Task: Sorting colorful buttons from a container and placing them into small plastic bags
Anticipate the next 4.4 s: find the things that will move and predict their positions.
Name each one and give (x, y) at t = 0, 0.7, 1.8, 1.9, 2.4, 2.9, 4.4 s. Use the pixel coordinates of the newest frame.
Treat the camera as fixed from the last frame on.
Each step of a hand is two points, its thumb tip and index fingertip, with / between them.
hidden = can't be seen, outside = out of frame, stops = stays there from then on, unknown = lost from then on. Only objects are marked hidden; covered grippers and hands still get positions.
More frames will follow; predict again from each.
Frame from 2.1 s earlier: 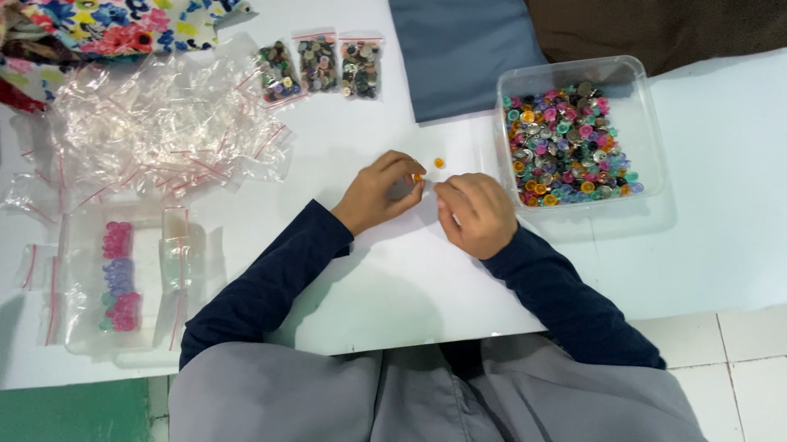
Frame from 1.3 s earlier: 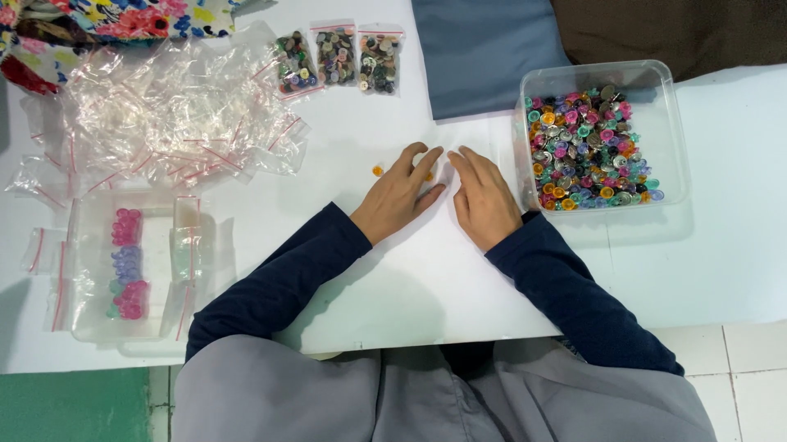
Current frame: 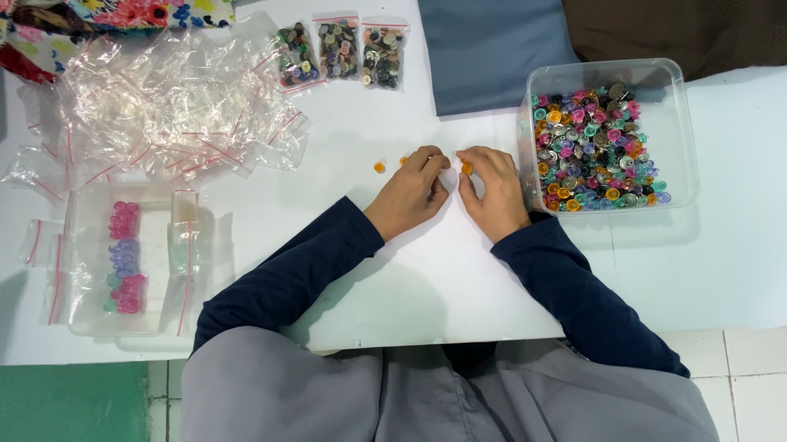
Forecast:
left hand: (435, 183)/(447, 168) (525, 180)/(546, 151) (553, 135)/(564, 126) (560, 134)/(570, 120) (571, 143)/(587, 116) (573, 132)/(596, 108) (614, 117)/(593, 113)
right hand: (464, 173)/(458, 154) (547, 175)/(542, 162) (582, 159)/(592, 104) (597, 154)/(591, 111) (589, 142)/(591, 115) (630, 130)/(619, 104) (626, 113)/(605, 109)

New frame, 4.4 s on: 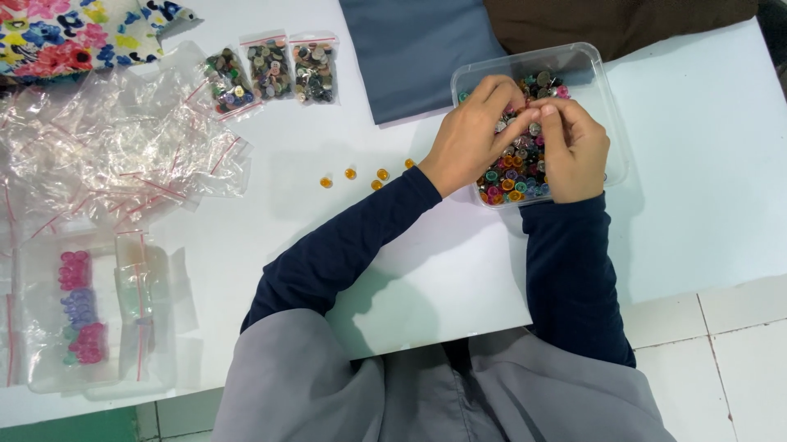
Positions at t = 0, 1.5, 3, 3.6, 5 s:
pair of orange buttons: (350, 173) (357, 182) stops
left hand: (535, 114)/(518, 111) (338, 198)/(336, 188) (354, 198)/(346, 178) (364, 190)/(354, 168) (361, 196)/(346, 161)
right hand: (549, 107)/(530, 105) (355, 196)/(356, 185) (379, 185)/(380, 176) (392, 184)/(388, 175) (389, 186)/(387, 172)

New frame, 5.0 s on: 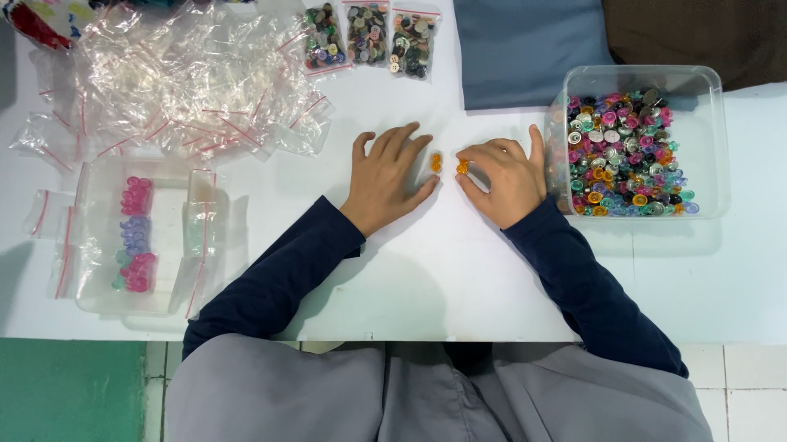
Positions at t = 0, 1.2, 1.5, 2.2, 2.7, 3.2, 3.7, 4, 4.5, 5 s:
pair of orange buttons: hidden hidden hidden hidden hidden hidden (642, 154) (631, 145) (618, 133) (617, 139)
left hand: (434, 177)/(428, 138) (429, 158)/(433, 120) (598, 167)/(618, 129) (567, 175)/(606, 131) (582, 158)/(621, 127) (580, 192)/(591, 165) (639, 162)/(645, 150) (634, 159)/(637, 147) (617, 145)/(627, 130) (612, 150)/(615, 139)
right hand: (459, 172)/(461, 158) (507, 154)/(514, 128) (623, 150)/(645, 108) (613, 158)/(635, 121) (600, 190)/(606, 154) (605, 170)/(604, 161) (649, 144)/(650, 134) (640, 153)/(645, 132) (602, 185)/(604, 170) (653, 163)/(643, 159)

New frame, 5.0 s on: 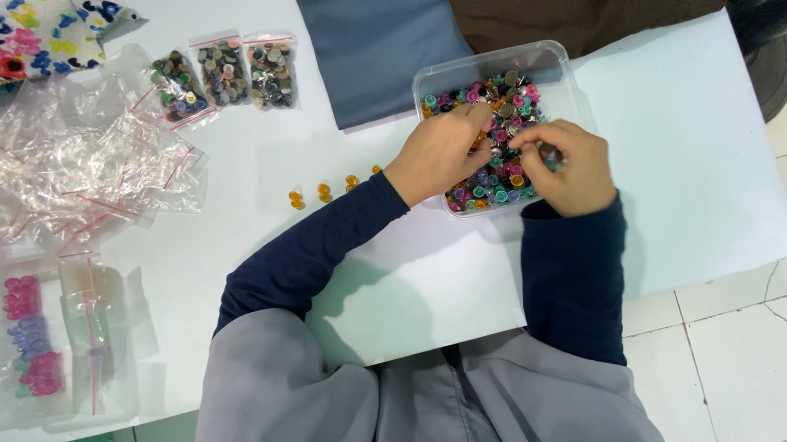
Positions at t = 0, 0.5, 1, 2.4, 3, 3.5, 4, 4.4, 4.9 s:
pair of orange buttons: (482, 130) (484, 136) (480, 134) (340, 133) hidden hidden hidden hidden (254, 209)
left hand: (484, 141)/(482, 130) (481, 144)/(486, 131) (475, 145)/(485, 132) (348, 136)/(358, 126) (268, 214)/(267, 192) (278, 217)/(272, 190) (267, 215)/(261, 192) (234, 231)/(221, 210) (181, 233)/(145, 201)
right hand: (525, 146)/(514, 144) (515, 181)/(512, 159) (526, 146)/(518, 132) (494, 144)/(485, 130) (315, 236)/(302, 225) (294, 219)/(282, 195) (292, 221)/(277, 206) (252, 249)/(236, 237) (191, 228)/(168, 204)

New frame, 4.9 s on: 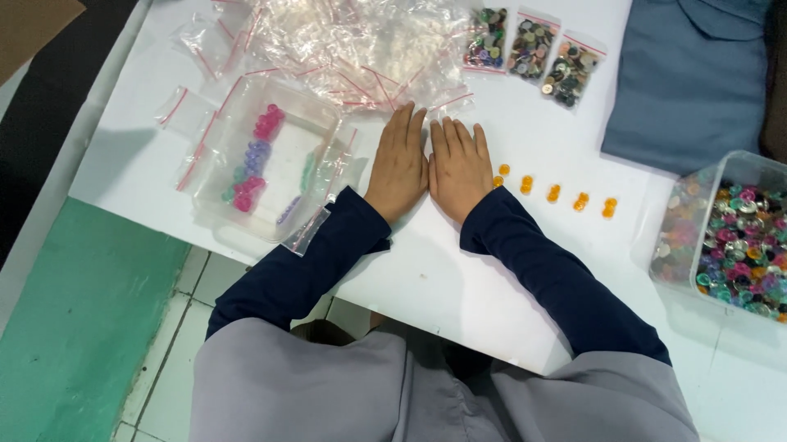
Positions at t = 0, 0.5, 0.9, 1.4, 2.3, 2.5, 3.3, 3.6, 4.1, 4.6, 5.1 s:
small clear zip bag: hidden (450, 140) (450, 161) (495, 183) (491, 201) (486, 203) (490, 205) (455, 160) (455, 161) (460, 172) (482, 198)
pair of orange buttons: (500, 176) (500, 176) (500, 176) (500, 176) (500, 176) (500, 176) (500, 176) (500, 176) (513, 176) (527, 177) (488, 202)
left hand: (417, 151)/(423, 110) (427, 151)/(428, 120) (454, 168)/(461, 140) (495, 185)/(492, 172) (502, 164)/(528, 199) (495, 167)/(522, 195) (499, 174)/(515, 186) (443, 120)/(477, 127) (449, 118)/(488, 130) (461, 128)/(502, 146) (504, 181)/(521, 185)
right hand: (432, 153)/(432, 123) (444, 151)/(441, 145) (470, 179)/(464, 175) (512, 208)/(540, 170) (531, 186)/(530, 177) (527, 184)/(525, 180) (540, 199)/(527, 197) (514, 187)/(509, 169) (487, 195)/(483, 186) (518, 181)/(534, 173) (516, 194)/(516, 184)

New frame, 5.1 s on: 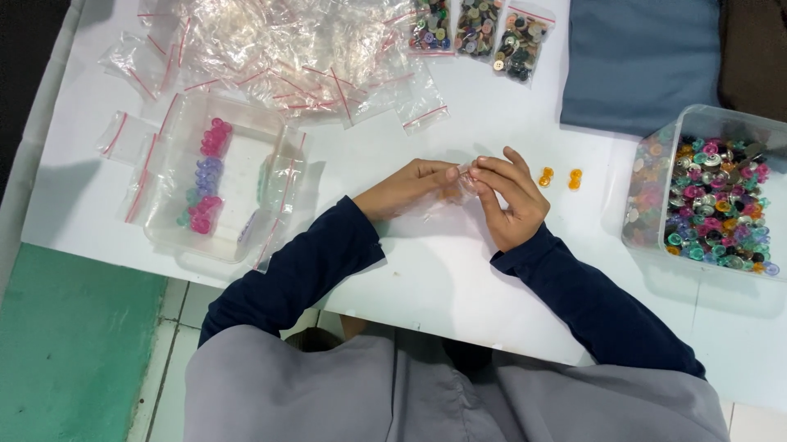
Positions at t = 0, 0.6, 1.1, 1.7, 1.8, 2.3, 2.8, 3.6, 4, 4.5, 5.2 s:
small clear zip bag: (443, 190) (434, 180) (435, 182) (441, 196) (440, 196) (437, 182) (437, 177) (487, 195) (479, 187) (480, 179) (489, 186)
pair of orange buttons: (450, 193) (422, 203) (423, 203) (424, 212) (423, 212) (425, 202) (424, 202) (477, 216) (473, 208) (474, 201) (478, 206)
pair of orange buttons: hidden hidden (494, 166) (474, 187) (468, 186) (434, 198) (435, 197) (483, 213) (477, 205) stops
pair of orange buttons: (519, 170) (519, 170) (519, 170) (519, 170) (519, 170) (519, 170) (516, 170) (513, 170) (483, 203) (486, 193) (487, 199)
left hand: (462, 170)/(482, 171) (440, 139)/(476, 157) (445, 145)/(474, 158) (460, 183)/(480, 177) (463, 175)/(483, 173) (441, 145)/(476, 160) (432, 138)/(470, 154) (507, 157)/(519, 176) (489, 144)/(524, 160) (485, 134)/(515, 147) (500, 153)/(519, 159)
right hand: (475, 182)/(473, 171) (483, 177)/(478, 166) (490, 173)/(491, 161) (472, 192)/(473, 183) (474, 190)/(470, 178) (492, 171)/(495, 157) (518, 181)/(514, 172) (521, 174)/(517, 171) (574, 159)/(569, 148) (537, 183)/(528, 174) (548, 167)/(546, 158)

